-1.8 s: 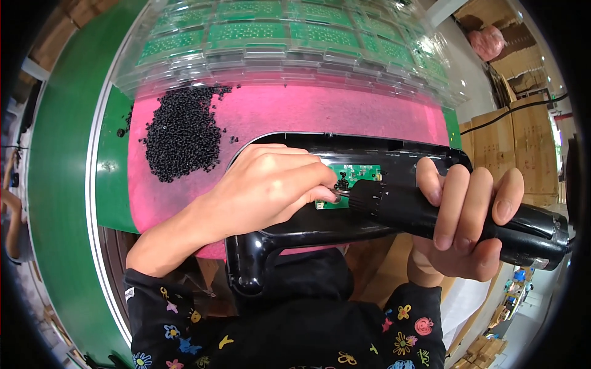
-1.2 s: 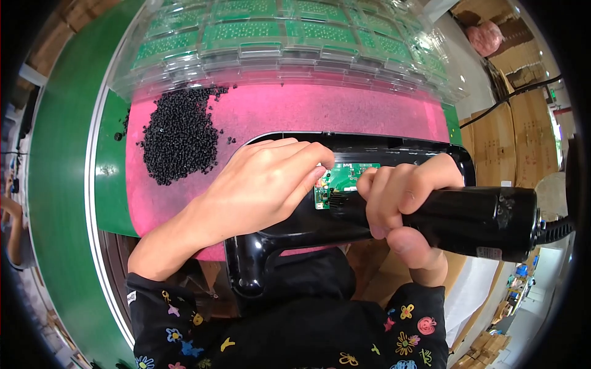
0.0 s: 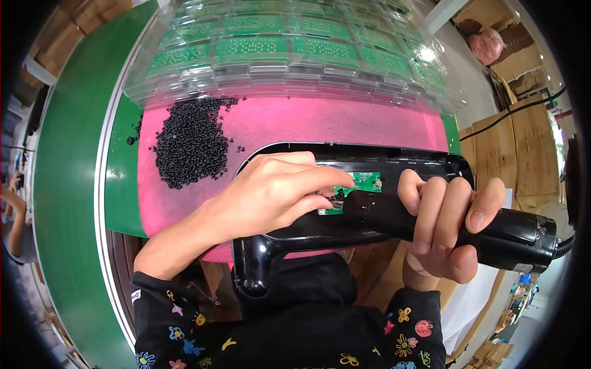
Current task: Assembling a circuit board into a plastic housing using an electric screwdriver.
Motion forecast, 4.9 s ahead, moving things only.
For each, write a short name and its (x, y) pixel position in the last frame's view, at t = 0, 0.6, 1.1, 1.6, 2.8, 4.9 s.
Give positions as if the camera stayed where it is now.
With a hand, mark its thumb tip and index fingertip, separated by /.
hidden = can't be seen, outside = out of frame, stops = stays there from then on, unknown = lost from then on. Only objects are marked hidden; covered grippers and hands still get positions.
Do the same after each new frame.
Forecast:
black electric screwdriver: (448, 226) (466, 233) (465, 208) (463, 200) (417, 124) (417, 124)
black plastic housing: (346, 218) (346, 218) (346, 218) (349, 211) (99, 142) hidden
left hand: (324, 205)/(342, 182) (325, 208)/(350, 179) (315, 209)/(329, 190) (288, 154)/(300, 132) (57, 212)/(57, 206) (92, 103)/(93, 85)
right hand: (462, 270)/(484, 217) (472, 261)/(487, 215) (442, 205)/(455, 181) (424, 205)/(446, 182) (518, 200)/(534, 205) (468, 272)/(471, 281)

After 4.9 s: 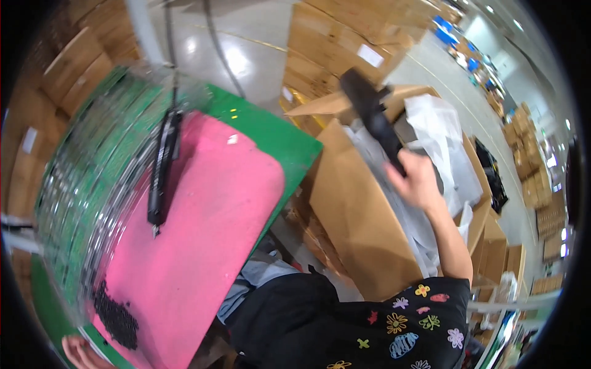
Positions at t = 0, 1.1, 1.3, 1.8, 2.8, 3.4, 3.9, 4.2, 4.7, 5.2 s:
black plastic housing: (379, 125) (224, 270) (225, 269) (212, 267) stops
green circuit board: hidden hidden hidden (75, 186) (149, 272) (191, 289) (189, 277) (190, 276) (188, 278) (184, 278)
left hand: (75, 342)/(67, 335) (162, 286)/(158, 280) (163, 284)/(158, 278) (125, 278)/(90, 264) (167, 299)/(126, 274) (187, 319)/(163, 291) (188, 309)/(162, 283) stops
right hand: (385, 171)/(398, 172) (146, 79)/(142, 75) (149, 76)/(136, 70) (88, 163)/(64, 176) (134, 240)/(122, 239) (230, 281)/(194, 253) (225, 261)/(189, 243) (223, 261)/(190, 242) (223, 262)/(188, 244) (227, 260)/(187, 233)

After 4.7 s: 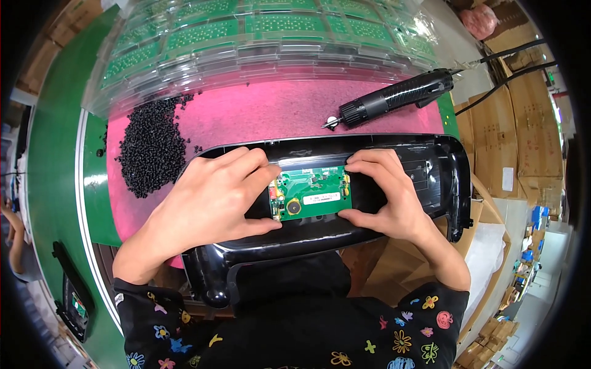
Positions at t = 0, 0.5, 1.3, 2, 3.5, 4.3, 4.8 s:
black electric screwdriver: (395, 99) (395, 99) (395, 72) (435, 204) (445, 171) (439, 207) (423, 219)
left hand: (265, 219)/(275, 172) (271, 219)/(279, 170) (188, 136)/(186, 127) (276, 185)/(276, 172) (249, 193)/(278, 184) (264, 181)/(279, 170) (278, 185)/(280, 172)
right hand: (350, 210)/(350, 168) (356, 213)/(360, 158) (391, 54)/(392, 35) (506, 283)/(515, 189) (418, 181)/(431, 129) (475, 276)/(491, 196) (468, 317)/(503, 228)

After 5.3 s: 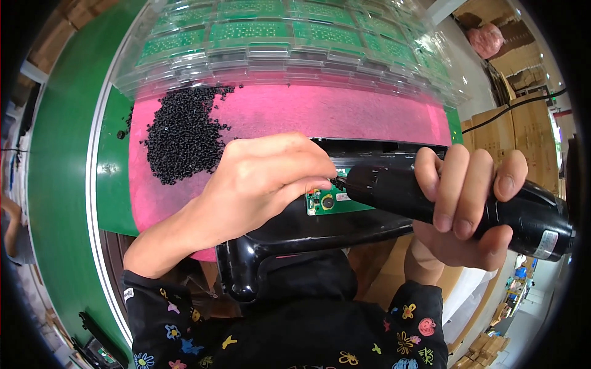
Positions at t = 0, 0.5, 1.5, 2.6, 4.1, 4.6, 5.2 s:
black electric screwdriver: (457, 203) (448, 186) (437, 182) (457, 218) (465, 219) (456, 226) (439, 211)
left hand: (324, 182)/(327, 170) (308, 162)/(319, 155) (308, 174)/(314, 162) (317, 184)/(324, 180) (317, 205)/(334, 174) (326, 210)/(342, 162) (319, 191)/(343, 159)
right hand: (503, 255)/(510, 189) (466, 209)/(461, 142) (387, 202)/(406, 150) (504, 267)/(508, 203) (469, 239)/(472, 193) (508, 274)/(513, 215) (433, 231)/(435, 177)

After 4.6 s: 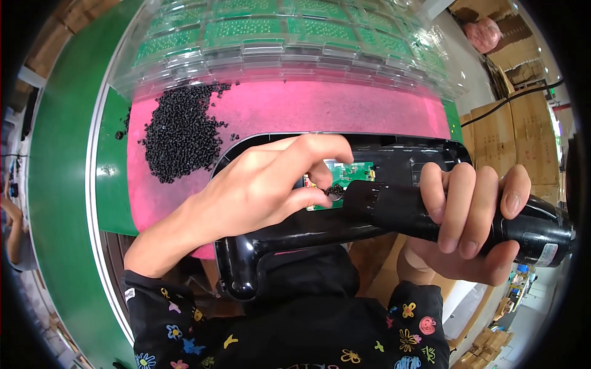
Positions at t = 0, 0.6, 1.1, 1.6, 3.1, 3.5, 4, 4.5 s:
black electric screwdriver: (457, 217) (439, 202) (427, 229) (434, 222) (399, 93) stops
black plastic housing: (340, 208) (340, 208) (340, 208) (340, 208) (342, 212) (371, 221) (38, 175) (50, 211)
green circuit board: (340, 183) (340, 183) (340, 183) (340, 183) (341, 205) (343, 225) (41, 189) (50, 227)
left hand: (325, 204)/(339, 155) (317, 186)/(341, 153) (319, 164)/(329, 140) (296, 139)/(299, 114) (295, 169)/(285, 158) (242, 208)/(251, 185) (62, 264)/(54, 234) (47, 249)/(50, 236)
right hand: (512, 263)/(515, 203) (433, 220)/(433, 166) (375, 270)/(407, 220) (388, 259)/(416, 207) (477, 153)/(454, 116) (429, 368)/outside (457, 354)/(447, 349) (463, 363)/(459, 361)

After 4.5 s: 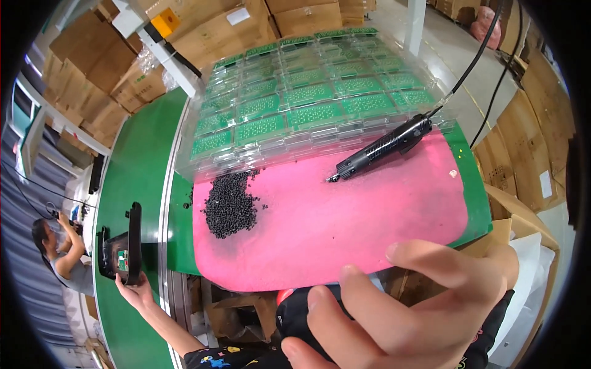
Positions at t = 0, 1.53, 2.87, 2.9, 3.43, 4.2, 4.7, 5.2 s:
white foam wrapping sheet: (525, 286) (498, 303) hidden hidden outside hidden hidden outside
left hand: (116, 274)/(120, 267) (348, 269)/(359, 271) (344, 287)/(352, 288) (344, 288)/(352, 288) (341, 285)/(350, 287) (435, 312)/(443, 311) (468, 316)/(476, 313) (463, 318)/(472, 314)
right hand: (348, 348)/(327, 333) (495, 299)/(493, 307) unknown

